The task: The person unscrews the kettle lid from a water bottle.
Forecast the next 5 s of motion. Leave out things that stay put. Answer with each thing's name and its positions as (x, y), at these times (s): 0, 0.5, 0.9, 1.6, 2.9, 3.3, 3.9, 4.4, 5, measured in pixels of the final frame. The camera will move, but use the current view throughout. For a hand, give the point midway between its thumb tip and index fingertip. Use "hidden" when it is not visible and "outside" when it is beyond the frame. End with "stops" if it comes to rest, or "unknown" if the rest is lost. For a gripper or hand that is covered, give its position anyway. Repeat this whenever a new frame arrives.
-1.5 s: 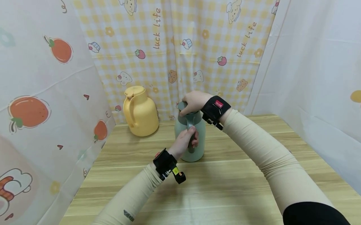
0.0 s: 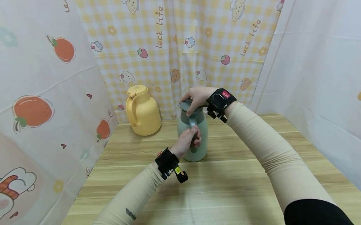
green and white screw lid: (189, 105) (189, 105) (192, 99) (200, 89) (222, 119) (223, 134) (222, 141) (221, 141) (217, 144)
right hand: (181, 108) (181, 108) (182, 98) (198, 81) (226, 113) (226, 129) (223, 138) (221, 144) (219, 148)

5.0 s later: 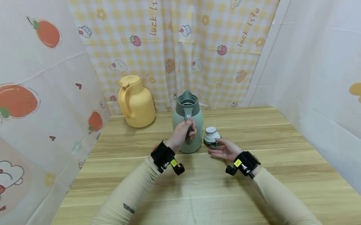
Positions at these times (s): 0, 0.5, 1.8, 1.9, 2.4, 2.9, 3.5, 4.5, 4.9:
green thermos jug: (188, 124) (188, 124) (188, 124) (188, 124) (186, 123) (180, 118) (178, 109) (178, 103) (178, 103)
left hand: (191, 124) (190, 124) (190, 124) (188, 124) (185, 122) (179, 116) (177, 106) (177, 97) (177, 97)
right hand: (214, 141) (218, 147) (223, 149) stops

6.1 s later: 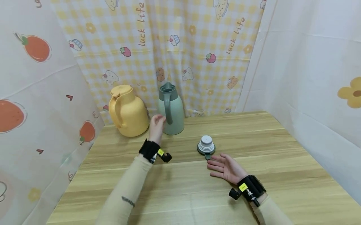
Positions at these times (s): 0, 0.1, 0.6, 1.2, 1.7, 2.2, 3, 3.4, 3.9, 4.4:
green and white screw lid: (206, 146) (206, 146) (206, 146) (206, 146) (205, 144) (201, 137) (197, 123) stops
left hand: (162, 116) (163, 126) (160, 146) (160, 146) (161, 147) stops
right hand: (214, 157) (214, 157) (214, 156) (215, 148) (205, 148) (200, 143) (195, 132) (196, 130) (209, 139) (204, 135)

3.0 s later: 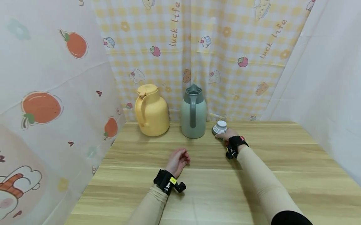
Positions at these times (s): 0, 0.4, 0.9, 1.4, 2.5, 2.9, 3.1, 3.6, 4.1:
right hand: (218, 137) (219, 136) (234, 147) (228, 141) unknown

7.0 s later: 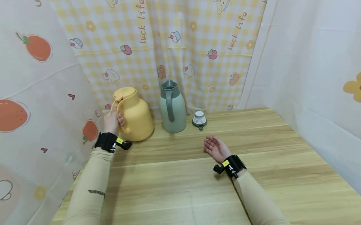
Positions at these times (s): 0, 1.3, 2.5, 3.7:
yellow thermos jug: (135, 116) (139, 127) (172, 141) (181, 139)
left hand: (114, 110) (114, 125) (147, 141) (162, 139)
right hand: (208, 137) (208, 137) (208, 138) (198, 113)

